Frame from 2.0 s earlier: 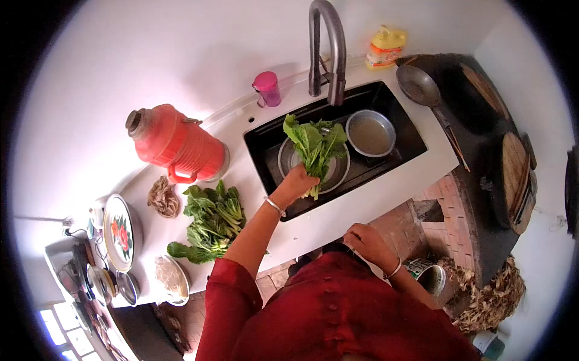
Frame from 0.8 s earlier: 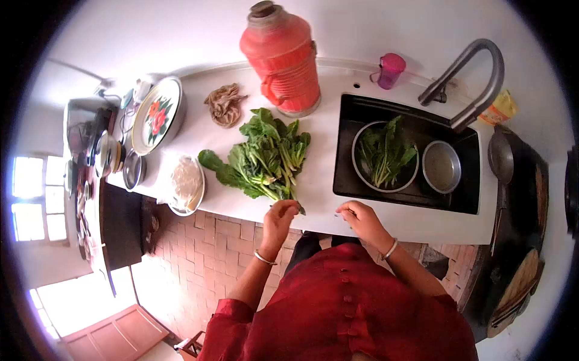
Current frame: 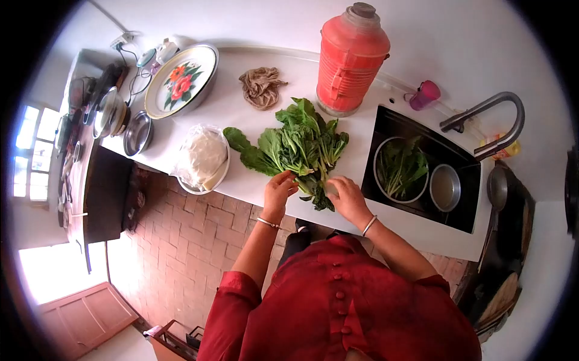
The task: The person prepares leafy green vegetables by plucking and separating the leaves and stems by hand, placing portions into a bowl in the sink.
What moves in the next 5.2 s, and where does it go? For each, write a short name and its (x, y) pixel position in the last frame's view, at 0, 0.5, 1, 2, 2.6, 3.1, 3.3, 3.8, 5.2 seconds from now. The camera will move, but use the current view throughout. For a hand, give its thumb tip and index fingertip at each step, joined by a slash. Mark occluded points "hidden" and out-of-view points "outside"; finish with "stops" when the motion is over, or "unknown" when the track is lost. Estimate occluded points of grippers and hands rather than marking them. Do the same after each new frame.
small dark green leafy bunch: (299, 148) (298, 151) (311, 153) (302, 154) (323, 174) (326, 173) (325, 177) (325, 177) (314, 175)
right hand: (330, 196)/(331, 182) (304, 172)/(309, 164) (318, 177)/(318, 173) (350, 180)/(343, 182) (334, 192)/(337, 187) (346, 189)/(339, 189) (334, 195)/(333, 192) (338, 189)/(336, 187) (333, 190)/(333, 187)

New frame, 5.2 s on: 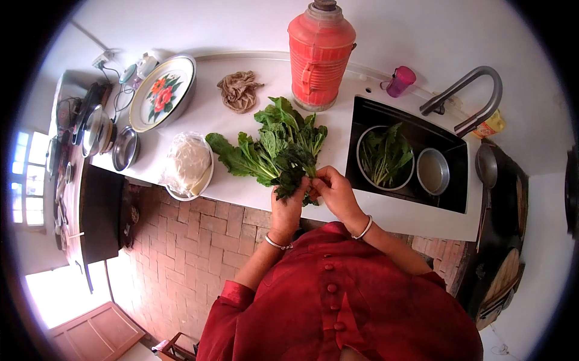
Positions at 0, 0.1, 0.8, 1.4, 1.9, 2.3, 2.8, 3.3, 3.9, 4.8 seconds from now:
small dark green leafy bunch: (295, 170) (300, 167) (282, 177) (299, 176) (285, 182) (296, 179) (293, 179) (303, 181) (277, 183) (292, 186)
left hand: (308, 181)/(309, 177) (300, 177)/(304, 176) (282, 178)/(287, 179) (302, 187)/(302, 184) (296, 183)/(298, 177) (305, 183)/(305, 178) (307, 184)/(311, 181) (321, 193)/(318, 187) (287, 183)/(287, 178) (305, 190)/(304, 188)
right hand: (313, 181)/(313, 178) (315, 178)/(314, 177) (329, 171)/(322, 170) (311, 195)/(312, 188) (332, 171)/(332, 167) (315, 187)/(314, 182) (327, 177)/(323, 166) (316, 196)/(314, 169) (339, 178)/(329, 183) (323, 187)/(318, 195)

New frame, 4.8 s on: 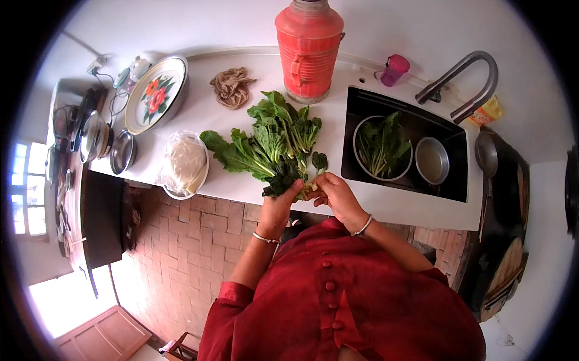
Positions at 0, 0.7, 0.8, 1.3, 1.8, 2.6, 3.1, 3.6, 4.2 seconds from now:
small dark green leafy bunch: (286, 179) (296, 173) (298, 177) (284, 188) (270, 177) (339, 164) (367, 167) (379, 153) (374, 141)
small pale stem stub: (312, 187) (327, 188) (329, 188) (339, 189) (338, 188) (398, 254) (402, 326) hidden hidden
left hand: (299, 183)/(298, 180) (312, 189)/(310, 181) (312, 187)/(311, 180) (297, 191)/(296, 184) (282, 182)/(279, 176) (344, 170)/(344, 169) (368, 172)/(368, 175) (383, 161)/(380, 159) (378, 148)/(377, 150)
right hand: (317, 179)/(312, 187) (311, 190)/(312, 188) (311, 190)/(312, 187) (309, 204)/(311, 203) (341, 189)/(342, 185) (397, 253)/(394, 252) (395, 331)/(396, 336) (401, 300)/(399, 298) (392, 293)/(390, 292)

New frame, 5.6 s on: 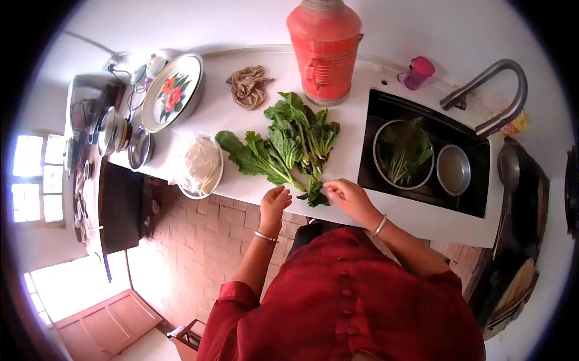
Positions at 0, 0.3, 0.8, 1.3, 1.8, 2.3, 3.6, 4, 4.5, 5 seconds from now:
large light green leafy bunch: (260, 159) (261, 160) (271, 150) (281, 149) (279, 155) (259, 210) (264, 167) (278, 173) (268, 168) (274, 195)
left hand: (286, 191)/(285, 187) (285, 179)/(287, 176) (276, 176)/(273, 173) (281, 180)/(287, 181) (288, 183)/(289, 182) (275, 194)/(278, 194) (300, 189)/(300, 184) (304, 191)/(311, 191) (296, 192)/(299, 187) (316, 212)/(311, 206)
right hand: (331, 195)/(329, 185) (295, 190)/(297, 177) (289, 182)/(289, 176) (293, 184)/(293, 177) (304, 182)/(306, 183) (329, 163)/(322, 162) (313, 190)/(314, 192) (319, 189)/(317, 192) (311, 197)/(310, 195) (326, 184)/(322, 188)

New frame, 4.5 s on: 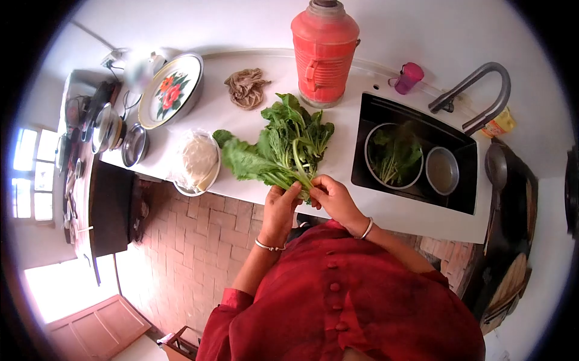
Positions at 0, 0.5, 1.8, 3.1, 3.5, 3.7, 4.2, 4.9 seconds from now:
large light green leafy bunch: (267, 162) (273, 190) (251, 176) (254, 136) (241, 151) (264, 152) (276, 146) (262, 148)
green leafy stalk with crinkled leaves: hidden hidden (308, 149) (290, 146) (302, 143) (309, 145) (308, 148) (312, 144)
left hand: (295, 185)/(298, 180) (314, 205)/(310, 199) (268, 189)/(267, 188) (278, 165)/(279, 161) (278, 161)/(281, 161) (284, 161)/(288, 164) (299, 175)/(301, 167) (295, 170)/(294, 163)
right hand: (310, 189)/(309, 188) (322, 179)/(319, 184) (303, 229)/(305, 234) (283, 171)/(290, 170) (296, 161)/(295, 163) (313, 164)/(304, 169) (300, 180)/(312, 178) (308, 172)/(310, 175)

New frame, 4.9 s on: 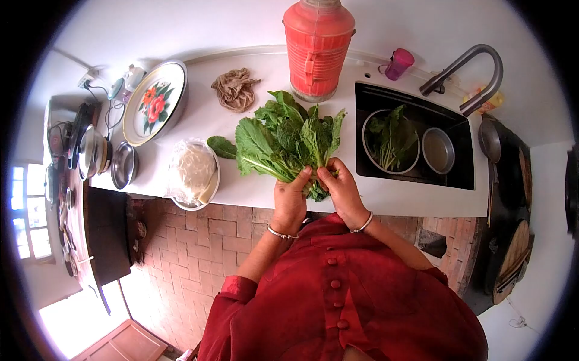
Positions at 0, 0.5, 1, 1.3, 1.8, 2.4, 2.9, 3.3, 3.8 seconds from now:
large light green leafy bunch: (268, 151) (270, 139) (262, 144) (275, 167) (293, 146) (267, 148) (284, 159) (292, 147) (281, 145)
green leafy stalk with crinkled leaves: (319, 141) (320, 143) (335, 141) (357, 138) (323, 139) (333, 143) (333, 152) (326, 144) (332, 142)
left hand: (306, 169)/(304, 162) (312, 167)/(309, 161) (318, 173)/(315, 165) (287, 162)/(290, 164) (320, 171)/(318, 163) (312, 170)/(310, 162) (303, 170)/(306, 168) (318, 181)/(317, 169) (322, 176)/(319, 170)
right hand: (320, 170)/(322, 173) (317, 173)/(323, 170) (335, 163)/(329, 167) (347, 155)/(343, 157) (323, 168)/(325, 165) (329, 170)/(324, 173) (343, 168)/(338, 177) (325, 179)/(330, 177) (330, 172)/(328, 175)

